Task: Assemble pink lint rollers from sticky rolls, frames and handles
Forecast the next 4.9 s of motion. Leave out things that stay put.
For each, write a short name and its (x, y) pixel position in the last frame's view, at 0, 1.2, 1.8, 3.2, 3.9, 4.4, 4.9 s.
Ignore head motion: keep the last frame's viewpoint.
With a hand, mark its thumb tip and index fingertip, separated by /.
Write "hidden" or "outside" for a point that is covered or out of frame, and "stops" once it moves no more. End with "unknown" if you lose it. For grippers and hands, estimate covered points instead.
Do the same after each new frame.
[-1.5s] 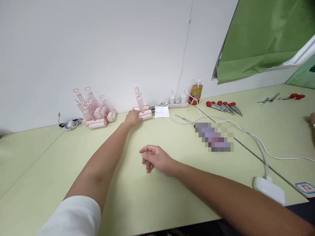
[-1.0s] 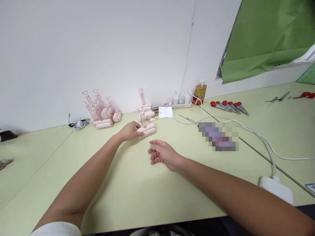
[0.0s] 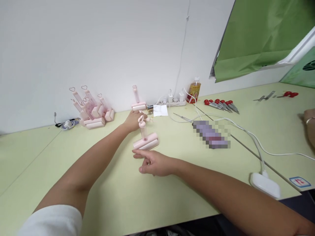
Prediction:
pink lint roller frame: (146, 119) (137, 129) (123, 142) (138, 154) (134, 163) (135, 160) (126, 167)
clear pink tube handle: hidden (129, 118) (87, 147) (105, 178) (108, 195) (113, 191) (110, 198)
pink heart-loop handle cap: hidden hidden (77, 140) (99, 187) (109, 219) (116, 212) (119, 219)
white sticky roll: hidden (137, 133) (131, 144) (140, 147) (132, 153) (133, 147) (135, 146)
translucent roller cover: hidden (137, 134) (142, 145) (121, 132) stops
pink roller frame with heart handle: (146, 140) (158, 127) stops
white sticky roll: (148, 145) (160, 131) stops
left hand: (144, 121)/(145, 120) (140, 126)/(134, 126) (119, 136)/(121, 139) (124, 145)/(126, 142) (130, 152)/(123, 149) (131, 151)/(126, 146) (128, 148)/(128, 141)
right hand: (139, 171)/(133, 150) (151, 139)/(150, 131) (139, 146)/(139, 140) (137, 146)/(137, 146) (132, 155)/(133, 153) (135, 148)/(135, 143) (137, 147)/(137, 141)

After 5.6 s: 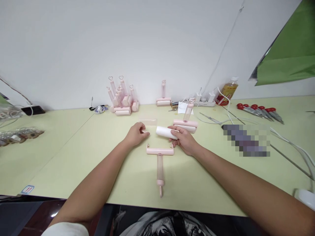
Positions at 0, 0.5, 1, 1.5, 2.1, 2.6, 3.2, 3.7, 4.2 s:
white sticky roll: (166, 132) (165, 133) (162, 134) (144, 117) (133, 120) (135, 119) (136, 117) (132, 115) (132, 115)
round pink end cap: hidden (175, 138) (172, 139) (168, 136) (165, 138) (165, 139) (157, 131) (153, 130) (152, 131)
left hand: (149, 134)/(144, 132) (154, 131)/(153, 131) (155, 132)/(153, 133) (137, 118)/(136, 122) (128, 115)/(129, 116) (136, 112)/(136, 111) (136, 113)/(137, 110) (149, 124)/(154, 119) (147, 125)/(152, 120)
right hand: (170, 131)/(169, 129) (173, 134)/(165, 129) (170, 138)/(163, 130) (167, 135)/(167, 133) (164, 136)/(165, 138) (163, 137)/(162, 139) (156, 132)/(153, 132) (155, 133)/(151, 135) (154, 135)/(151, 135)

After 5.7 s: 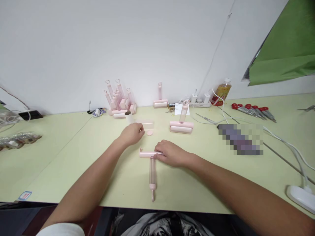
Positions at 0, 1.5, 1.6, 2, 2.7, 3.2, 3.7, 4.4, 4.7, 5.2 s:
pink lint roller frame: (152, 155) (165, 151) (166, 150) (165, 132) (150, 126) (143, 132) (145, 130) stops
clear pink tube handle: (153, 171) (156, 148) (154, 147) (146, 138) (156, 145) (156, 146) (153, 142) (163, 139) (167, 147) (175, 138)
pink heart-loop handle cap: (153, 191) hidden hidden hidden hidden hidden hidden hidden hidden (151, 145)
left hand: (143, 131)/(142, 133) (162, 153)/(161, 156) (159, 149)/(155, 153) (146, 141)/(147, 136) (155, 148)/(154, 146) (156, 149)/(154, 145) (153, 145)/(152, 143) (155, 143)/(155, 143) (163, 150)/(160, 152) (158, 149)/(154, 148)
right hand: (154, 156)/(157, 158) (160, 148)/(155, 150) (161, 146)/(156, 146) (161, 131)/(164, 133) (156, 127)/(154, 128) (147, 130)/(148, 132) (155, 131)/(150, 131) (169, 133)/(172, 136) (159, 148)/(158, 149) (166, 143)/(163, 137)

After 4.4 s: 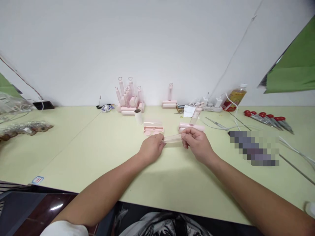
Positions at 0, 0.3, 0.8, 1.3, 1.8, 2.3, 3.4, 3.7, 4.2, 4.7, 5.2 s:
clear pink tube handle: (173, 139) (177, 148) (188, 140) (171, 143) (171, 142) (170, 144) (138, 120) stops
pink heart-loop handle cap: hidden hidden (160, 144) (160, 139) (143, 139) hidden (140, 135) (140, 135) (140, 135) hidden hidden
pink roller frame with heart handle: (192, 127) (192, 127) (192, 127) (192, 127) (192, 127) (192, 127) (192, 127) (192, 127) (192, 127) (192, 126) (185, 128)
white sticky roll: (192, 132) (192, 132) (192, 132) (192, 132) (192, 132) (192, 132) (192, 132) (192, 132) (192, 132) (190, 131) (186, 133)
translucent roller cover: hidden hidden hidden hidden hidden hidden (192, 134) (192, 134) (192, 134) (189, 133) (185, 135)
left hand: (164, 143)/(163, 143) (172, 150)/(168, 153) (168, 148)/(164, 148) (166, 142)/(165, 138) (146, 143)/(145, 142) (146, 136)/(140, 127) (140, 118)/(137, 118) (141, 117)/(135, 114) (141, 138)/(139, 135) (143, 131)/(142, 126) (174, 134)/(168, 124)
right hand: (181, 134)/(183, 137) (170, 148)/(168, 149) (178, 144)/(174, 138) (172, 151)/(176, 152) (170, 149)/(177, 152) (169, 151)/(176, 154) (166, 153)/(163, 151) (166, 153)/(163, 151) (166, 153)/(164, 151) (198, 123)/(196, 123) (189, 135)/(189, 127)

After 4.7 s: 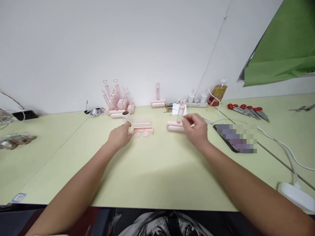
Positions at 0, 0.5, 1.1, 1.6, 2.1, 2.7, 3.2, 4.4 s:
pink roller frame with heart handle: (178, 124) (173, 126) (157, 132) (127, 118) (129, 120) (146, 127) (170, 148) (166, 148)
white sticky roll: (176, 128) (173, 131) (164, 135) (135, 117) (137, 119) (152, 128) (168, 139) (165, 140)
translucent roller cover: (177, 131) (173, 133) (169, 135) (163, 131) (159, 130) (163, 127) (167, 124) (167, 124)
left hand: (132, 133)/(131, 128) (160, 133)/(155, 124) (150, 127)/(152, 133) (119, 113)/(124, 124) (123, 115)/(126, 124) (139, 122)/(143, 129) (157, 135)/(156, 129) (160, 141)/(152, 140)
right hand: (183, 120)/(182, 120) (176, 133)/(175, 125) (162, 141)/(159, 130) (168, 137)/(166, 127) (165, 134)/(159, 124) (161, 123)/(158, 117) (165, 141)/(165, 144) (162, 141)/(161, 139)

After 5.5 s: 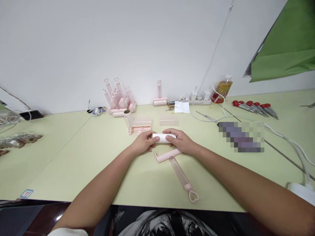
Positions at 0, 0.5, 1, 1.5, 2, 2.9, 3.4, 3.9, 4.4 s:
white sticky roll: (164, 138) (164, 136) (165, 135) (162, 135) (163, 135) (158, 130) (160, 127) (183, 123) (185, 118)
round pink end cap: hidden hidden hidden hidden hidden (148, 132) (149, 132) (156, 140) (161, 136)
left hand: (161, 138)/(159, 138) (158, 133)/(152, 133) (158, 132)/(151, 133) (155, 130)/(149, 131) (155, 130)/(150, 132) (152, 127)/(145, 130) (153, 126)/(149, 130) (161, 133)/(154, 136) (161, 138)/(163, 139)
right hand: (165, 137)/(162, 134) (178, 123)/(178, 115) (177, 125)/(175, 115) (172, 136)/(166, 131) (172, 138)/(166, 131) (172, 133)/(176, 134) (170, 135)/(169, 132) (183, 118)/(184, 114) (181, 120)/(188, 110)

